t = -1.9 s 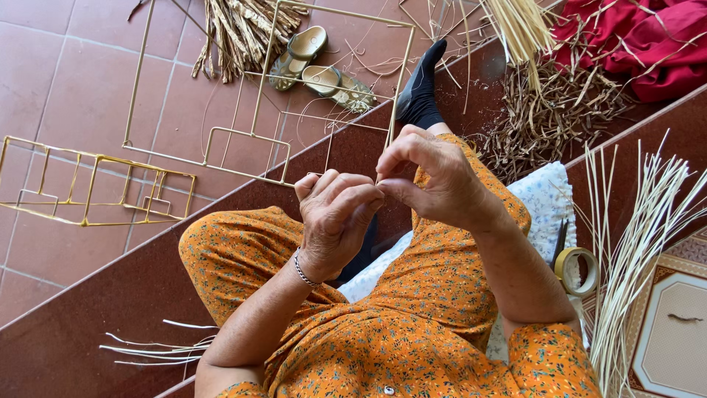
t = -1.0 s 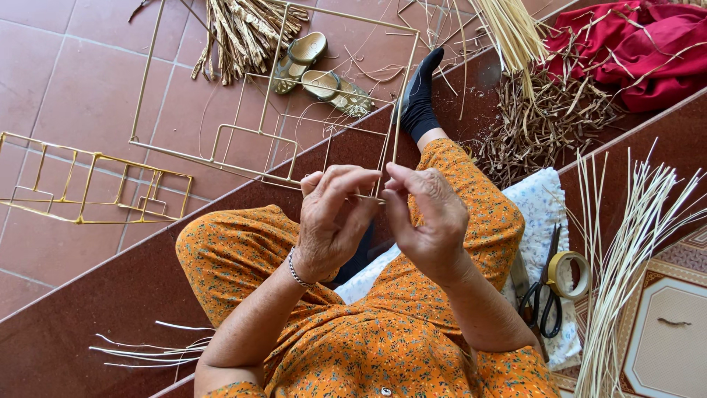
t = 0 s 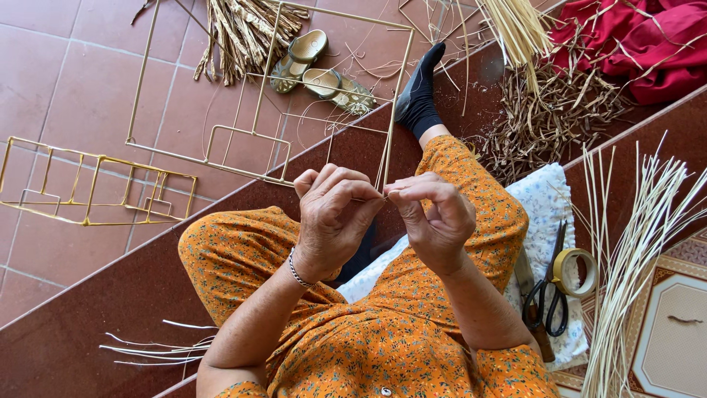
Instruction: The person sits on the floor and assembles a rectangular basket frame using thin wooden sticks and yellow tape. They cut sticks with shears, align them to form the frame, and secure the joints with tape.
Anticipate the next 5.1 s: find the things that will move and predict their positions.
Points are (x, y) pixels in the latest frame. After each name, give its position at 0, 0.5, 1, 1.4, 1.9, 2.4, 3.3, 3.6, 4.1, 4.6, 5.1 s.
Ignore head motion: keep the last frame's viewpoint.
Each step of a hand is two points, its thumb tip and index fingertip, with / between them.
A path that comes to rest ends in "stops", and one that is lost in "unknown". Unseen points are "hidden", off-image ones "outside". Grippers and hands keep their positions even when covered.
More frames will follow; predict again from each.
large beige rectangular basket frame: (276, 97) (270, 98) (260, 115) (289, 96) (340, 120) (328, 96) (318, 85) stops
large black shears: (551, 272) (551, 272) (551, 272) (551, 272) (551, 272) (577, 261) (534, 233) (541, 230) (543, 234) (510, 204) (494, 200)
left hand: (385, 201)/(375, 197) (372, 209)/(376, 201) (369, 234)/(384, 214) (370, 200)/(370, 192) (360, 161)/(354, 166) (375, 168)/(375, 161) (384, 170)/(382, 165) (388, 175)/(388, 168) (389, 173)/(389, 166) (392, 176)/(392, 169) (397, 187)/(393, 178)
right hand: (393, 195)/(405, 193) (372, 196)/(371, 166) (361, 185)/(365, 176) (361, 154)/(353, 140) (545, 241)/(545, 239) (541, 281)/(562, 277) (447, 277)/(485, 222) (455, 274)/(491, 220) (456, 276)/(492, 221) (429, 251)/(464, 184) (438, 215)/(450, 178)

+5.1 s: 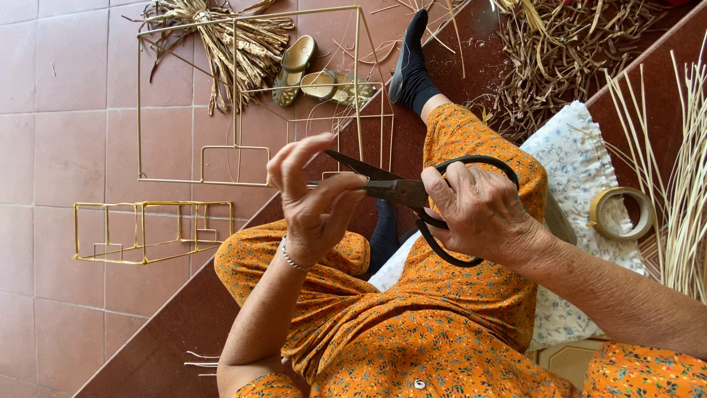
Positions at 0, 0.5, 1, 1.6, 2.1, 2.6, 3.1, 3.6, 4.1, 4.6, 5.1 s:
large beige rectangular basket frame: (263, 106) (252, 107) (250, 114) (246, 110) (249, 111) stops
large black shears: (411, 192) (410, 193) (416, 197) (402, 193) (427, 188) (405, 141) (386, 150) (403, 147) (450, 220) (448, 227) (437, 254)
left hand: (365, 190)/(360, 182) (287, 176)/(279, 158) (303, 179)/(298, 181) (301, 178)/(299, 181) (297, 182)/(282, 165) (366, 186)/(361, 177) (368, 190)/(361, 176) (361, 188)/(357, 186) (367, 183)/(359, 183) (365, 183)/(361, 182) (367, 191)/(364, 188)
right hand: (425, 208)/(426, 168) (442, 198)/(432, 165) (415, 232)/(410, 200) (407, 225)/(423, 161) (430, 219)/(418, 192) (379, 191)/(387, 146) (372, 179)/(374, 146) (398, 189)/(405, 148) (444, 252)/(457, 204) (445, 254)/(461, 207) (428, 281)/(423, 247)

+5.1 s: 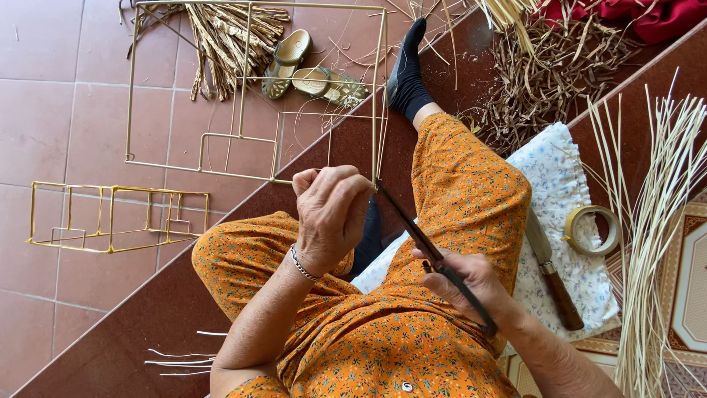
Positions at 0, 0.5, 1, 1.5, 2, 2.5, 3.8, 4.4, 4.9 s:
large beige rectangular basket frame: (257, 97) (259, 92) (282, 95) (256, 92) (242, 99) (261, 108) (221, 127) (283, 130) (277, 123)
large black shears: (433, 254) (516, 218) (554, 213) (564, 223) stops
left hand: (371, 188)/(368, 185) (360, 177)/(355, 182) (358, 172)/(352, 174) (370, 173)/(357, 173) (369, 167)/(363, 168) (368, 161)/(360, 167) (99, 148)/(116, 161) (157, 202)/(162, 210) (284, 179)/(274, 166)
right hand: (422, 280)/(417, 246) (491, 237)/(524, 212) (541, 236)/(568, 213) (386, 181)/(380, 173) (384, 171)/(379, 163) (393, 152)/(398, 146) (422, 151)/(418, 138) (425, 148)/(415, 122) (371, 166)/(360, 120)

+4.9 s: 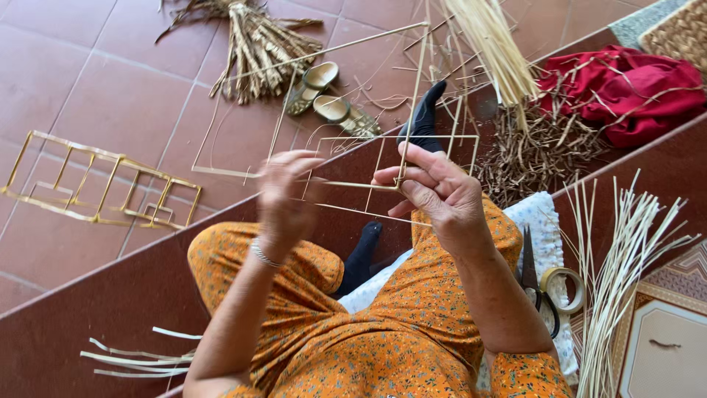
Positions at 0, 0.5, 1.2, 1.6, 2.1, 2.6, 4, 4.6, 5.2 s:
large beige rectangular basket frame: (337, 130) (342, 134) (347, 151) (348, 140) (357, 133) (346, 118) (357, 144) (285, 132) (287, 130)
roll of yellow tape: (561, 290) (561, 290) (561, 290) (561, 290) (561, 290) (561, 290) hidden (544, 255) (558, 255)
left hand: (316, 182)/(313, 168) (370, 204)/(364, 186) (344, 182)/(347, 183) (305, 173)/(307, 173) (213, 194)/(215, 194) (193, 168)/(202, 163) (251, 206)/(261, 209) (175, 188)/(172, 183) (180, 198)/(167, 187)
right hand: (407, 183)/(404, 145) (386, 188)/(383, 160) (382, 197)/(373, 186) (404, 178)/(401, 168) (441, 165)/(434, 148) (472, 133)/(464, 122) (493, 133)/(486, 128) (546, 267)/(550, 268) (527, 268)/(534, 271)

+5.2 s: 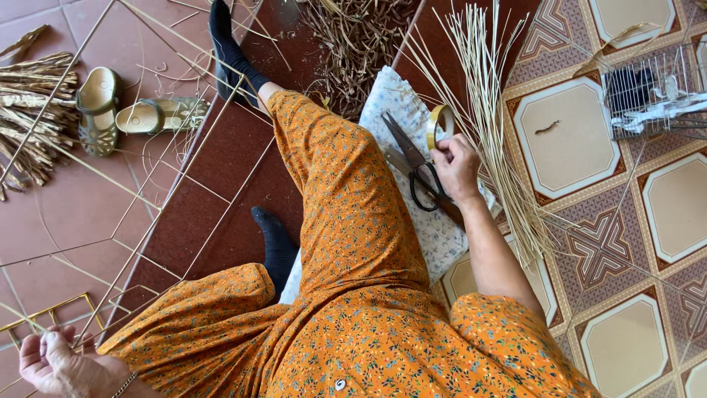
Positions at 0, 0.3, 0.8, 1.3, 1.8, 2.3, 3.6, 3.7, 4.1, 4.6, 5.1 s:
large beige rectangular basket frame: (116, 182) (109, 184) (129, 187) (129, 187) (129, 187) (129, 187) (129, 187) (129, 187) (129, 187) (125, 178) (111, 201)
roll of yellow tape: (440, 128) (407, 127) (273, 229) (230, 261) (257, 242) (234, 178) (144, 294) (122, 320) (89, 369) (90, 351) hidden
left hand: (53, 337)/(26, 340) (66, 335)/(28, 339) (273, 286)/(241, 259) (254, 285)/(248, 276) (258, 275)/(250, 257) (235, 166)/(242, 170) (106, 304)/(122, 302) (77, 335)/(95, 331) (87, 356)/(86, 361) (103, 334)/(87, 342) (96, 340)/(86, 347)
right hand: (431, 149)/(438, 147) (411, 148)/(412, 145) (300, 201)/(290, 209) (255, 223)/(250, 218) (262, 194)/(269, 194) (272, 82)/(273, 87) (278, 69)/(284, 70) (280, 66)/(286, 67) (286, 64)/(290, 67) (282, 61)/(287, 61) (280, 85)/(281, 83)

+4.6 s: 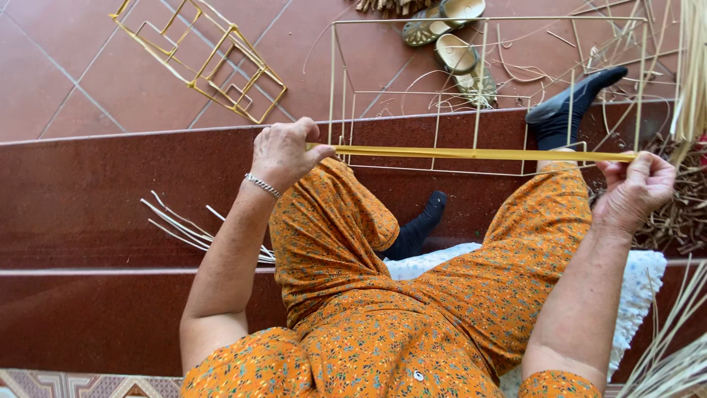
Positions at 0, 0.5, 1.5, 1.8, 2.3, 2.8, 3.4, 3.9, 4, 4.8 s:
large beige rectangular basket frame: (482, 95) (464, 100) (464, 98) (465, 95) (467, 98) (471, 98) (475, 106) (472, 109) (474, 109) (468, 124)
roll of yellow tape: (309, 148) hidden hidden hidden hidden (273, 169) hidden hidden hidden hidden
left hand: (330, 151)/(314, 141) (333, 153)/(327, 150) (328, 156)/(322, 153) (328, 155)/(324, 155) (331, 158)/(329, 161) (331, 157)/(331, 158) (344, 165)/(338, 166) (347, 169)/(342, 168) (346, 171)/(346, 168) (358, 168)/(346, 167)
right hand: (640, 150)/(643, 154) (622, 164)/(623, 163) (570, 150)/(598, 152) (586, 148)/(614, 125) (459, 153)/(465, 157) (417, 158)/(420, 162) (377, 167)/(381, 166) (376, 167)/(385, 166) (374, 168)/(379, 164) (436, 177)/(455, 173)

